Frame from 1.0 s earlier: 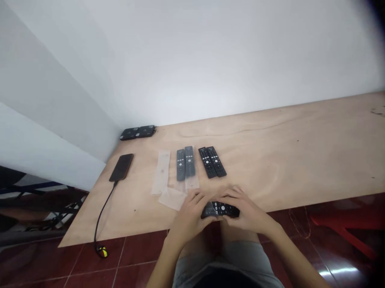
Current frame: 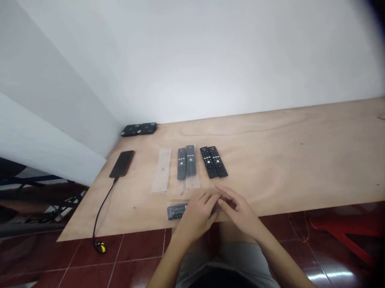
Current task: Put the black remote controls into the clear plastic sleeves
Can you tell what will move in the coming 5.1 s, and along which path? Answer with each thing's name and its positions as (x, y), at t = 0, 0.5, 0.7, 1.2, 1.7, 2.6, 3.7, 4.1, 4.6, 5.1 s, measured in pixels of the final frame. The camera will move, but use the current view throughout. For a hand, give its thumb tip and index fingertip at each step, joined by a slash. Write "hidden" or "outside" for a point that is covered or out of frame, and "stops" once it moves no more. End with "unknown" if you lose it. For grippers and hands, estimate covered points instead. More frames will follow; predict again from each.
black remote control: (188, 210) (224, 207) (224, 207) (213, 191) (200, 169) (199, 163) stops
clear plastic sleeve: (189, 210) (227, 207) (227, 208) (215, 194) (200, 172) (200, 169) stops
black remote control: (209, 162) (209, 162) (209, 162) (209, 162) (209, 162) (214, 176) (204, 204) stops
left hand: (217, 210)/(225, 196) (218, 216)/(223, 205) (210, 201)/(212, 189) (190, 192)/(195, 185) (192, 196)/(196, 190) (199, 206)/(203, 192) (196, 203)/(198, 202) (198, 204)/(200, 201) (199, 213)/(203, 199) (183, 213)/(182, 198)
right hand: (219, 200)/(214, 186) (236, 209)/(228, 197) (238, 215)/(230, 208) (221, 213)/(214, 199) (199, 188)/(199, 174) (215, 199)/(213, 186) (217, 209)/(209, 193) stops

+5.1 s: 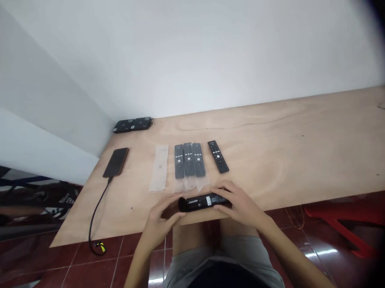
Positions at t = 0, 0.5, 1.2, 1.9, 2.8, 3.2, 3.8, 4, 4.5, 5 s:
black remote control: (206, 202) (207, 203) (215, 196) (223, 198) (232, 203) (228, 206) (222, 202) (212, 203) (194, 208) (228, 204)
clear plastic sleeve: (159, 167) (159, 167) (160, 166) (179, 183) (179, 192) (179, 200) (184, 208) (187, 206) (198, 207) (231, 204)
left hand: (183, 212)/(182, 197) (202, 209)/(203, 199) (163, 192)/(167, 184) (192, 205)/(193, 202) (205, 212)/(211, 204) (210, 213)/(215, 192) (206, 211)/(211, 192) (211, 208)/(216, 192) (220, 211)/(225, 194) (221, 213)/(224, 200)
right hand: (216, 205)/(209, 192) (216, 207)/(209, 194) (220, 200)/(215, 193) (228, 205)/(220, 190) (234, 211)/(225, 195) (231, 213)/(222, 198) (244, 196)/(236, 183) (237, 202)/(227, 188) (228, 199)/(222, 187) (240, 209)/(232, 199)

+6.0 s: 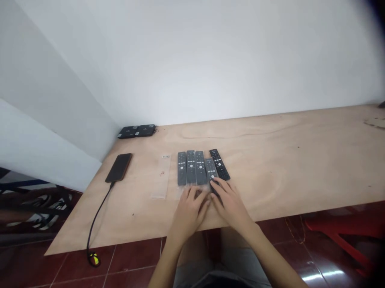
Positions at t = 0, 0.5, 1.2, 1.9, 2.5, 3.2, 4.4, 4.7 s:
black remote control: (212, 174) (210, 167) stops
clear plastic sleeve: (212, 178) (210, 172) stops
black remote control: (220, 164) (220, 164) (219, 165) (247, 205) (209, 211) stops
left hand: (206, 203)/(210, 195) (209, 205)/(212, 193) (213, 211)/(215, 195) (213, 217)/(216, 198) (200, 214)/(200, 213) (201, 216)/(202, 201) (201, 217)/(203, 202) (204, 217)/(206, 202)
right hand: (214, 194)/(208, 183) (216, 191)/(214, 193) (222, 186)/(217, 180) (259, 213)/(250, 201) (223, 207)/(215, 202) (221, 213)/(213, 198) (220, 212)/(212, 198) (220, 216)/(211, 200)

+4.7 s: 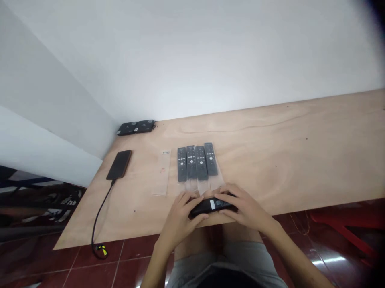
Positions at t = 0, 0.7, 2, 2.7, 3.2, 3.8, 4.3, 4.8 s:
black remote control: (212, 205) (224, 202) (225, 207) (226, 207) (225, 207) (222, 208) stops
clear plastic sleeve with printed label: (162, 171) (162, 188) (171, 205) (171, 206) (171, 207) (169, 207) (166, 208) (166, 210)
left hand: (205, 213)/(206, 198) (178, 206)/(183, 202) (197, 215)/(201, 217) (198, 208)/(199, 214) (200, 216)/(206, 208) (196, 217)/(202, 200) (193, 219)/(196, 204) (192, 217)/(198, 212)
right hand: (221, 212)/(212, 196) (232, 210)/(225, 190) (233, 214)/(225, 200) (232, 215)/(223, 201) (231, 218)/(221, 200) (227, 215)/(220, 200) stops

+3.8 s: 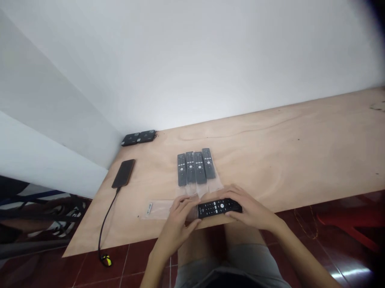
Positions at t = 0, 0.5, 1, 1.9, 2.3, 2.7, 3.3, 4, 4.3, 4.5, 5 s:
black remote control: (220, 208) (217, 209) (217, 208) (211, 209) (206, 209) (184, 217) (201, 211) (234, 210) (255, 195) (246, 179) (217, 162)
clear plastic sleeve with printed label: (170, 210) (168, 211) (168, 213) (177, 222) (182, 220) (187, 216) (208, 209) (238, 210) (259, 197) (250, 183) (219, 166)
left hand: (197, 219)/(201, 202) (194, 221)/(196, 206) (192, 219)/(198, 213) (206, 220)/(208, 199) (201, 218)/(206, 201) (213, 213)/(220, 199) (204, 217)/(206, 198) (206, 219)/(207, 203) (188, 203)/(191, 196) (193, 203)/(197, 192) (196, 205)/(199, 194)
right hand: (225, 214)/(218, 200) (224, 215)/(216, 202) (222, 216)/(216, 202) (217, 216)/(211, 195) (231, 202)/(221, 194) (214, 208)/(209, 191) (248, 193)/(246, 189) (249, 210)/(244, 210) (267, 198)/(265, 198) (256, 185)/(254, 184) (219, 167)/(215, 165)

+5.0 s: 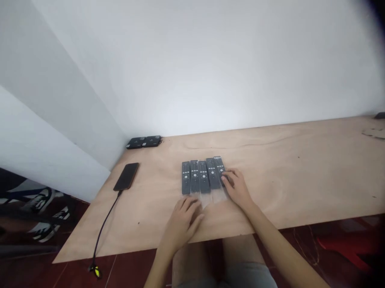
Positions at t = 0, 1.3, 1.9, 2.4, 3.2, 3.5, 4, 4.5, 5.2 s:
black remote in clear sleeve: (186, 178) (186, 178) (186, 178) (186, 178) (186, 178) (186, 178) (186, 178) (186, 178) (187, 204)
left hand: (200, 215)/(203, 204) (205, 216)/(206, 202) (200, 214)/(199, 219) (184, 206)/(182, 217) (193, 206)/(194, 208) (180, 205)/(185, 202) (180, 208)/(184, 200) (179, 219)/(186, 213) (185, 236)/(199, 220)
right hand: (223, 177)/(220, 175) (226, 204)/(222, 196) (226, 204)/(223, 199) (224, 207)/(220, 197) (214, 214)/(208, 198) (213, 216)/(208, 202) (212, 216)/(208, 201) (213, 216)/(208, 202) (212, 237)/(207, 242)

